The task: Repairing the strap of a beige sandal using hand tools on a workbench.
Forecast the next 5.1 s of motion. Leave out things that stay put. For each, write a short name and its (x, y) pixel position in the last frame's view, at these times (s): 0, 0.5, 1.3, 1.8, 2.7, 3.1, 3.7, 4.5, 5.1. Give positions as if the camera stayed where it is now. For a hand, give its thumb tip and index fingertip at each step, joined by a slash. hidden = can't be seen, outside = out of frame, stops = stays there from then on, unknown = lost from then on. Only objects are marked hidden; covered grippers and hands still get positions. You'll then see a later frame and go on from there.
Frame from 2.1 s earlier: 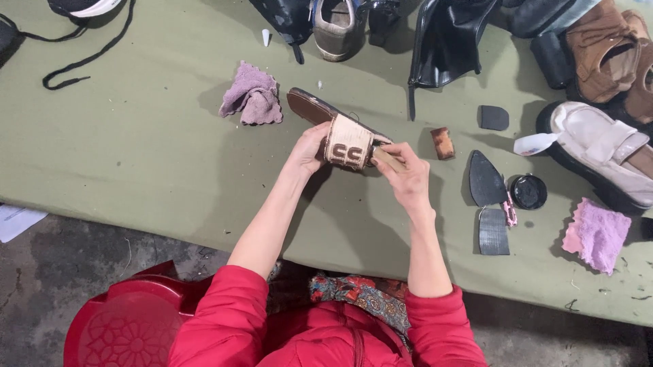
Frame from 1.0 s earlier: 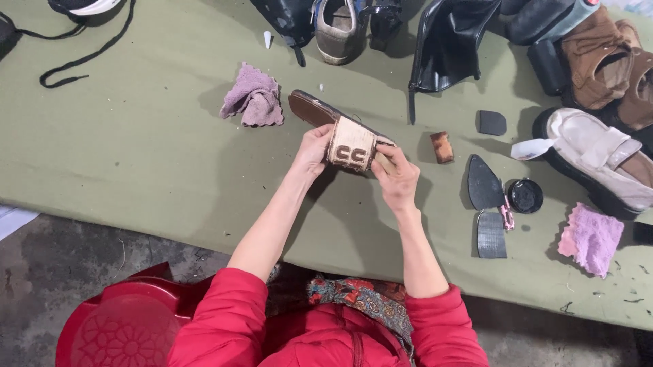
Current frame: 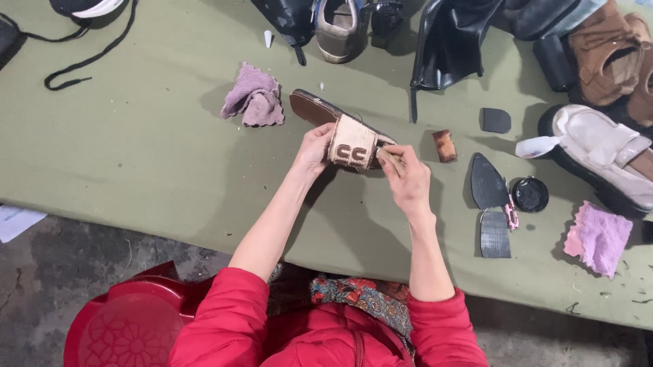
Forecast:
beige slide sandal: (346, 134) (347, 133) (348, 130) (366, 117) (370, 117) (371, 126) (361, 124) stops
wooden-handled awl: (388, 158) (380, 167) (382, 163) (371, 153) (378, 127) (377, 150) (367, 153) (357, 160) (361, 159)
left hand: (343, 125)/(343, 128) (345, 124)/(345, 127) (345, 109)/(350, 118) (331, 100)/(344, 102) (337, 106)/(350, 108) (340, 109)/(351, 111) (327, 102)/(340, 106) stops
right hand: (381, 160)/(385, 151) (388, 156)/(377, 169) (381, 162)/(384, 152) (362, 162)/(376, 149) (371, 132)/(397, 129) (382, 166)/(387, 146) (363, 163)/(378, 148) (355, 176)/(367, 162) (356, 175)/(371, 160)

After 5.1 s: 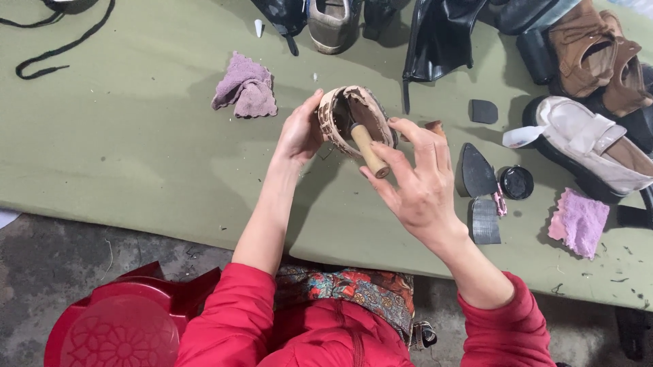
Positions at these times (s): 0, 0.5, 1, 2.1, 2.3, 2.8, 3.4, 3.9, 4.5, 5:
beige slide sandal: (356, 119) (356, 125) (328, 104) (322, 133) (323, 135) (323, 135) (323, 137) (323, 137) (329, 131) (328, 133)
wooden-handled awl: (366, 146) (364, 155) (370, 137) (349, 167) (347, 167) (347, 171) stops
left hand: (320, 90)/(335, 97) (324, 95)/(342, 99) (320, 88)/(322, 100) (309, 115)/(315, 137) (309, 117)/(313, 141) (306, 116)/(311, 144) (304, 118)/(312, 147) (303, 118)/(311, 147) (302, 116)/(310, 143) (301, 117)/(309, 142)
right hand: (362, 162)/(377, 146) (363, 174)/(374, 158) (376, 154)/(382, 138) (346, 175)/(356, 177) (347, 174)/(346, 186) (344, 179)/(357, 183) (345, 180)/(357, 184) (354, 174)/(356, 193) (357, 174)/(363, 191) (346, 179)/(348, 196)

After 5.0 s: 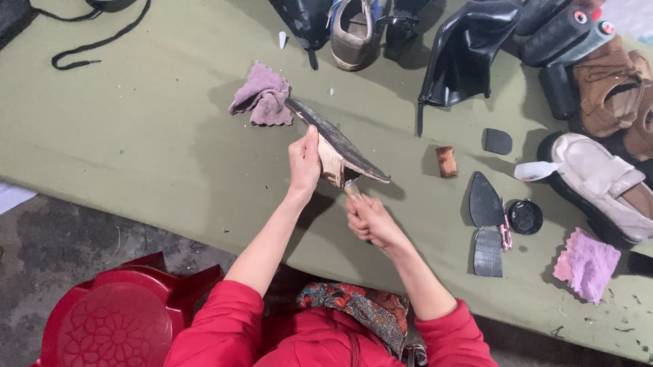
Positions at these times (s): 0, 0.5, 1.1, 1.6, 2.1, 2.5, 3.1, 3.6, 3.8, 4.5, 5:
beige slide sandal: (338, 148) (332, 143) (341, 135) (349, 147) (345, 150) (343, 151) (353, 118) (338, 125) (356, 137) (380, 148) (389, 142)
wooden-handled awl: (352, 191) (353, 188) (364, 189) (376, 183) (394, 199) (435, 170) (429, 166) (412, 164) (405, 171) stops
left hand: (313, 129)/(319, 154) (310, 128)/(315, 155) (338, 137)/(331, 162) (338, 139)/(343, 138) (341, 141)/(340, 144) (338, 138)/(338, 139) (330, 103)/(344, 101) (326, 124)/(326, 120) (339, 127)/(346, 128) (352, 124)/(362, 129) (354, 125)/(355, 132)
right hand: (351, 194)/(352, 211) (352, 196)/(360, 209) (356, 194)/(358, 194) (371, 182)/(374, 193) (396, 195)/(385, 212) (434, 172)/(421, 171) (425, 165)/(422, 166) (408, 169)/(428, 154) (400, 172)/(448, 121) (375, 186)/(393, 109) (381, 179)/(408, 102)

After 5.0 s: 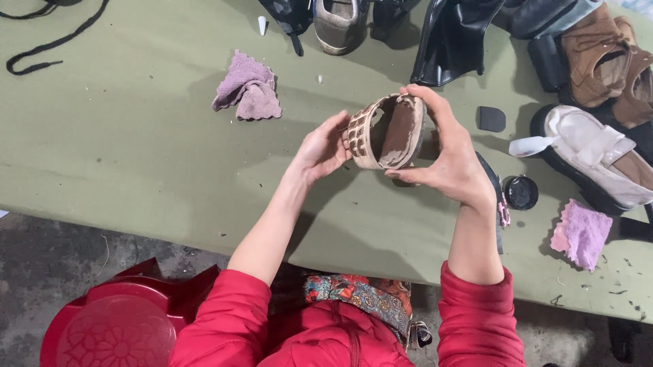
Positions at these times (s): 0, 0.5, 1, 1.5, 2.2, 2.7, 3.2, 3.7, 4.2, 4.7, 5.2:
beige slide sandal: (388, 131) (401, 136) (399, 150) (371, 150) (367, 152) (361, 143) (363, 138) (360, 137) (349, 130) (353, 143) (343, 145)
left hand: (348, 114)/(349, 122) (358, 125)/(373, 123) (360, 141)/(373, 131) (364, 139)/(367, 122) (358, 136)/(359, 132) (347, 130)/(348, 122) (357, 124)/(350, 115) (352, 124)/(346, 113) (340, 120)/(335, 120) (354, 155)/(355, 147) (344, 155)/(345, 148)
right hand: (385, 172)/(410, 89) (401, 180)/(428, 98) (403, 196)/(430, 118) (368, 195)/(391, 117) (366, 200)/(390, 119) (359, 186)/(389, 104) (357, 183)/(392, 98) (355, 183)/(393, 96) (370, 176)/(375, 135) (386, 169)/(396, 145) (384, 163)/(371, 149)

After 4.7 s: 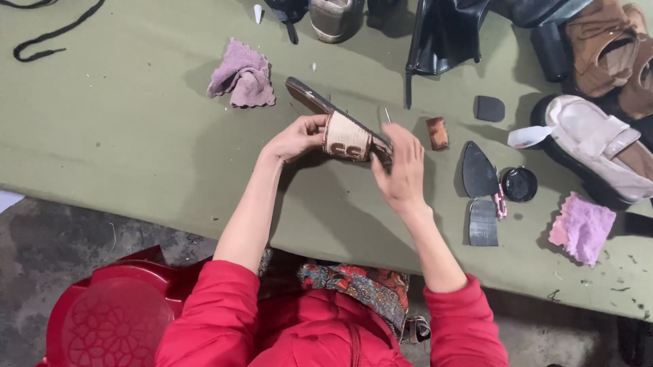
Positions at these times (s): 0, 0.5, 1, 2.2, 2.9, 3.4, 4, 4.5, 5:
beige slide sandal: (342, 127) (334, 131) (363, 107) (333, 99) (334, 102) (333, 106) (336, 108) stops
left hand: (343, 139)/(344, 131) (335, 141)/(337, 135) (321, 126)/(324, 122) (324, 114)/(322, 131) (325, 106)/(325, 122) (330, 111)/(330, 125) (336, 119)/(343, 120) (331, 126)/(340, 123) (330, 118)/(336, 115)
right hand: (376, 155)/(384, 130) (374, 148)/(360, 134) (408, 140)/(401, 121) (388, 134)/(388, 119) (358, 131)/(363, 115) (363, 118)/(359, 113) (369, 44)/(357, 36) (352, 6)/(353, 24) (358, 17)/(360, 14)

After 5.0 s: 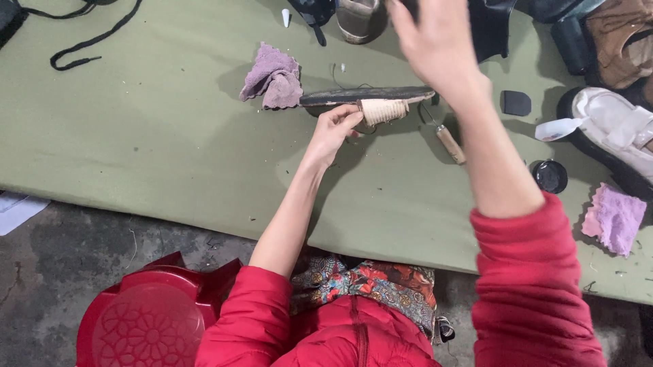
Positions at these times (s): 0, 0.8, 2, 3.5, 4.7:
beige slide sandal: (369, 102) (366, 103) (366, 109) (371, 116) (379, 123)
wooden-handled awl: (445, 136) (452, 139) (421, 140) (405, 147) (401, 160)
left hand: (359, 116)/(365, 113) (359, 106)/(363, 108) (369, 116)/(364, 124) (368, 119)/(369, 127) (376, 116)/(375, 130)
right hand: (404, 12)/(406, 8) (452, 155)/(456, 142) (422, 149)/(424, 147) (400, 155)/(407, 156) (391, 162)/(404, 177)

